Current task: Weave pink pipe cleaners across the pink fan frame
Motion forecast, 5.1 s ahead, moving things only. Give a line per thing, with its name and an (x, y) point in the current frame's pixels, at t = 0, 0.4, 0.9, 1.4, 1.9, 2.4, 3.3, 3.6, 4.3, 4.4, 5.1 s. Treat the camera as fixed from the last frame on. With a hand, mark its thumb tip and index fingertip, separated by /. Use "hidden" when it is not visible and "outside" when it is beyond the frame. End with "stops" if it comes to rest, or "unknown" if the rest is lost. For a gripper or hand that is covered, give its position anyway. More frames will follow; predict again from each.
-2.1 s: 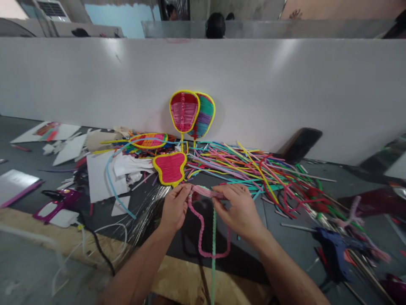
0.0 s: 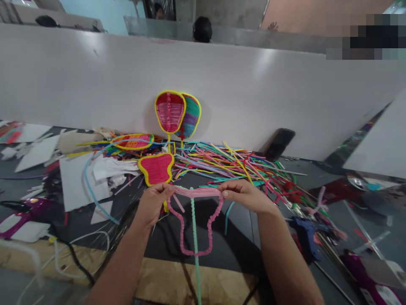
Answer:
pink pipe-cleaner fan frame with green stem: (194, 220) (193, 220) (193, 222) (194, 220) (193, 222) (185, 222) (185, 225) (188, 225) (206, 222) stops
left hand: (175, 187)/(172, 194) (175, 187)/(172, 192) (175, 187)/(172, 192) (175, 184)/(174, 179) (208, 193)/(208, 194) (202, 190)/(195, 193) (202, 193)/(198, 197) (203, 196)/(201, 192) (209, 197)/(201, 202) (210, 196)/(201, 202) (207, 196)/(207, 198)
right hand: (223, 193)/(217, 195) (221, 195)/(218, 198) (220, 196)/(217, 201) (219, 191)/(218, 194) (216, 189)/(212, 194) (212, 196)/(206, 194) (207, 200)/(204, 202) (210, 192)/(211, 199) (214, 192)/(215, 199) stops

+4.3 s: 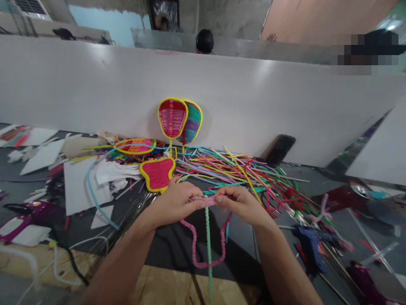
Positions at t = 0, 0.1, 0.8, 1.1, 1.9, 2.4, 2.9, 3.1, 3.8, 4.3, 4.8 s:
pink pipe-cleaner fan frame with green stem: (207, 229) (208, 229) (209, 229) (209, 227) (210, 232) (211, 232) (208, 234) (209, 234) (210, 231) (209, 233) (215, 216)
left hand: (211, 203)/(202, 207) (211, 202)/(202, 208) (208, 202)/(209, 203) (203, 200)/(209, 193) (203, 204)/(210, 203) (202, 199)/(206, 193) (200, 198)/(204, 189) (200, 197)/(206, 194) (203, 202)/(210, 196) (206, 202)/(211, 201) (203, 196)/(196, 157)
right hand: (216, 198)/(216, 205) (217, 198)/(217, 205) (215, 196)/(219, 204) (218, 193)/(218, 200) (215, 206)/(211, 202) (216, 208)/(208, 200) (211, 210)/(206, 206) (212, 211)/(207, 205) (216, 208)/(211, 200) (218, 204)/(214, 206) (229, 192)/(226, 190)

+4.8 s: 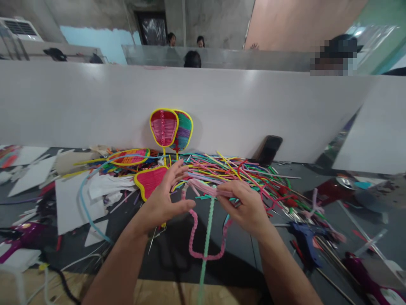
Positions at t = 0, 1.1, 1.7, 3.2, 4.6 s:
pink pipe-cleaner fan frame with green stem: (209, 220) (202, 235) (197, 236) (194, 232) (190, 213)
left hand: (196, 202)/(187, 165) (187, 244)/(193, 238) (182, 248)/(187, 238) (183, 244)/(182, 237) (195, 217)/(189, 212)
right hand: (220, 196)/(218, 194) (211, 213)/(201, 218) (207, 223)/(194, 226) (205, 216)/(196, 220) (219, 192)/(211, 179)

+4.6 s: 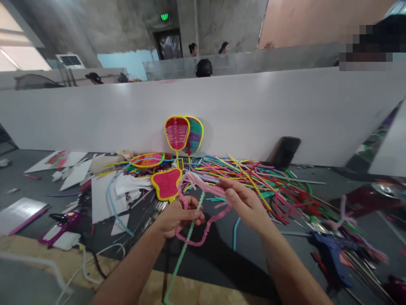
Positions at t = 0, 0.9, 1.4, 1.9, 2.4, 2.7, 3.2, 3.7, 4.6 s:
pink pipe-cleaner fan frame with green stem: (197, 210) (213, 206) (203, 203) (210, 208) (207, 213) (204, 216) (208, 218) (203, 216) (211, 223)
left hand: (202, 214)/(198, 210) (213, 230)/(213, 223) (208, 223)/(206, 218) (200, 213)/(200, 203) (187, 186)/(192, 187) (188, 189)/(192, 186) (190, 193)/(195, 190) (188, 189)/(189, 190) (192, 195)/(195, 197)
right hand: (225, 192)/(218, 180) (232, 180)/(228, 170) (222, 187)/(218, 180) (223, 184)/(222, 184) (220, 186)/(218, 183) (216, 188)/(216, 185) (217, 189)/(216, 188) (220, 189)/(215, 187) (218, 191)/(214, 190)

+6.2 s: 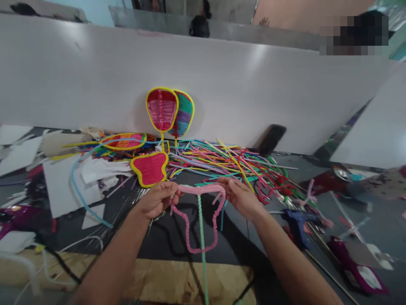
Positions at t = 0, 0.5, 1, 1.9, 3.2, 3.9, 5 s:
pink pipe-cleaner fan frame with green stem: (200, 218) (207, 219) (209, 219) (211, 217) (199, 218) (205, 218) (196, 221)
left hand: (179, 188)/(177, 194) (186, 191)/(183, 197) (191, 184)/(189, 193) (197, 185)/(192, 192) (176, 182)/(179, 190) (189, 188)/(182, 194) (191, 183)/(190, 176)
right hand: (230, 177)/(220, 179) (231, 191)/(229, 202) (230, 187)/(218, 187) (221, 184)/(222, 193) (221, 191)/(220, 195) (216, 186)/(216, 194) (217, 198)/(214, 202)

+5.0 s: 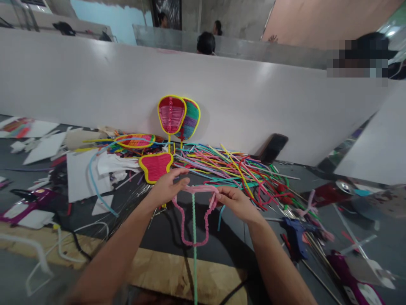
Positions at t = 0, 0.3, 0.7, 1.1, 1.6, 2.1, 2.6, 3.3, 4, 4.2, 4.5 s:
pink pipe-cleaner fan frame with green stem: (194, 215) (189, 219) (185, 218) (186, 219) (186, 221) (187, 218) (196, 217) (208, 219) (207, 218) (205, 219) (199, 221)
left hand: (192, 180)/(192, 175) (208, 188)/(211, 190) (202, 187)/(202, 193) (202, 188)/(201, 194) (202, 188)/(202, 194) (204, 186)/(202, 192) (203, 188)/(206, 191) (214, 195)/(211, 197) (211, 192)/(209, 185) (203, 193)/(202, 191) (192, 192)/(193, 193)
right hand: (215, 195)/(212, 200) (209, 196)/(209, 195) (203, 206)/(204, 193) (203, 206)/(204, 190) (205, 200)/(206, 190) (209, 192)/(210, 197) (219, 186)/(213, 191) (221, 193)/(219, 201) (219, 194)/(219, 202) (217, 194)/(216, 201) (232, 184)/(223, 189)

